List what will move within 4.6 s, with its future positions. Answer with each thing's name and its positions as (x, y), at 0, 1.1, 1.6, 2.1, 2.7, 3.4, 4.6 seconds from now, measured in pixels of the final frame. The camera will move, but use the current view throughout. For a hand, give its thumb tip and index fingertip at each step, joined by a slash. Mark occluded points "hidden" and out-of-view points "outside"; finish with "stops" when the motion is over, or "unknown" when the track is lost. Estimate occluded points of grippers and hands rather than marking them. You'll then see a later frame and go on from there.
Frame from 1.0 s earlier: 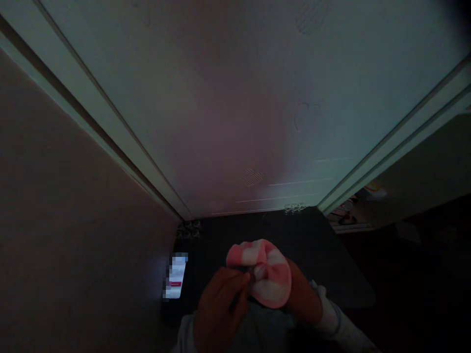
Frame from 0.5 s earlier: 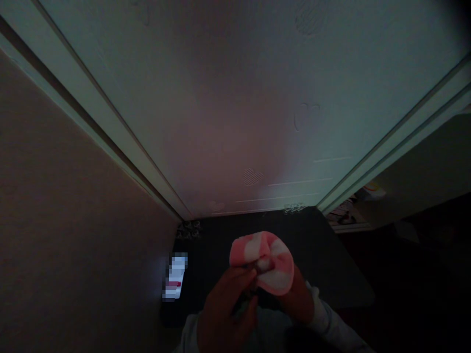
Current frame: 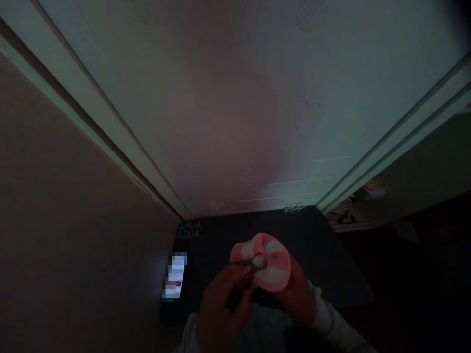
pink and white striped cloth: (264, 260) (260, 259) (258, 254) (257, 253) (258, 258) stops
metal nail clipper: (248, 275) (250, 277) (247, 274) (249, 265) (248, 270) hidden (243, 271)
left hand: (244, 289)/(253, 271) (249, 293)/(254, 274) (244, 284)/(253, 268) (243, 282)/(254, 267) (244, 290)/(251, 270) (249, 290)/(255, 273) (238, 277)/(244, 269)
right hand: (253, 279)/(252, 259) (264, 279)/(257, 280) (262, 268)/(253, 259) (274, 262)/(256, 254) (268, 268)/(260, 275) (254, 280)/(251, 263) (253, 277)/(250, 275)

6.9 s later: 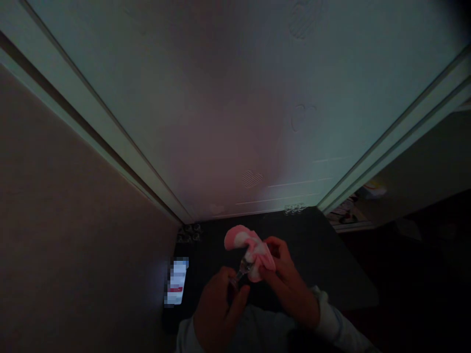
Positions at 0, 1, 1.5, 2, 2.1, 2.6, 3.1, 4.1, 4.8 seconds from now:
pink and white striped cloth: (252, 251) (259, 257) (258, 255) (256, 256) (256, 256) (259, 258) stops
metal nail clipper: (239, 277) (242, 281) (245, 286) (243, 290) (243, 291) (244, 291) (247, 291) (244, 289) (243, 284)
left hand: (243, 285)/(240, 290) (244, 289)/(241, 298) (248, 293)/(243, 297) (244, 294)/(247, 301) (244, 295)/(248, 302) (244, 293)/(248, 303) (246, 292)/(250, 302) (246, 298)/(248, 306) (231, 274)/(244, 299)
right hand: (261, 265)/(250, 268) (263, 272)/(266, 260) (259, 281)/(260, 260) (259, 279)/(260, 244) (258, 281)/(257, 241) (259, 279)/(255, 269) (257, 277)/(256, 276) (258, 284)/(254, 273) (260, 287)/(253, 283)

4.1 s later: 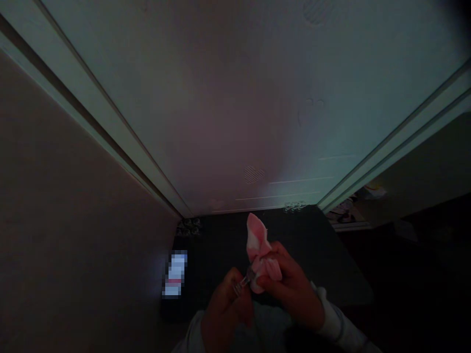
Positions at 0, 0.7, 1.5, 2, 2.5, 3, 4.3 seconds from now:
metal nail clipper: (243, 283) (241, 278) (247, 280) (245, 275) (245, 269) (245, 273) (246, 277)
left hand: (244, 292)/(245, 300) (230, 268)/(242, 293) (250, 289)/(249, 289) (246, 282)/(246, 287) (234, 265)/(244, 284) (242, 279)/(237, 261) (244, 286)/(246, 274)
right hand: (257, 279)/(253, 269) (259, 283)/(252, 278) (259, 272)/(258, 271) (257, 273)/(256, 271) (254, 273)/(255, 270) (259, 269)/(256, 268) (262, 275)/(268, 241)

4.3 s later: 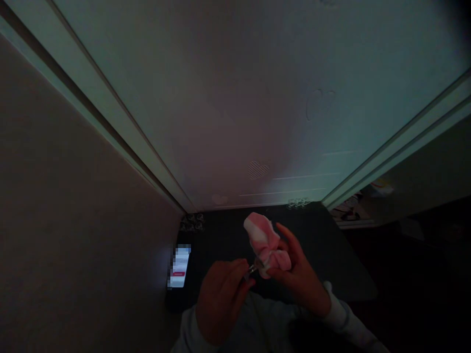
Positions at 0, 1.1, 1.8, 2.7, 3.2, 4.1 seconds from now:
pink and white striped cloth: (266, 245) (268, 255) stops
left hand: (250, 279)/(251, 268) (249, 281)/(254, 268) (254, 286)/(255, 272) (255, 285)/(249, 276) (240, 263)/(251, 284) (251, 273)/(252, 267)
right hand: (267, 268)/(273, 235) (273, 264)/(261, 251) (261, 267)/(259, 249) (261, 270)/(256, 251) (261, 273)/(258, 256) (264, 261)/(260, 248)

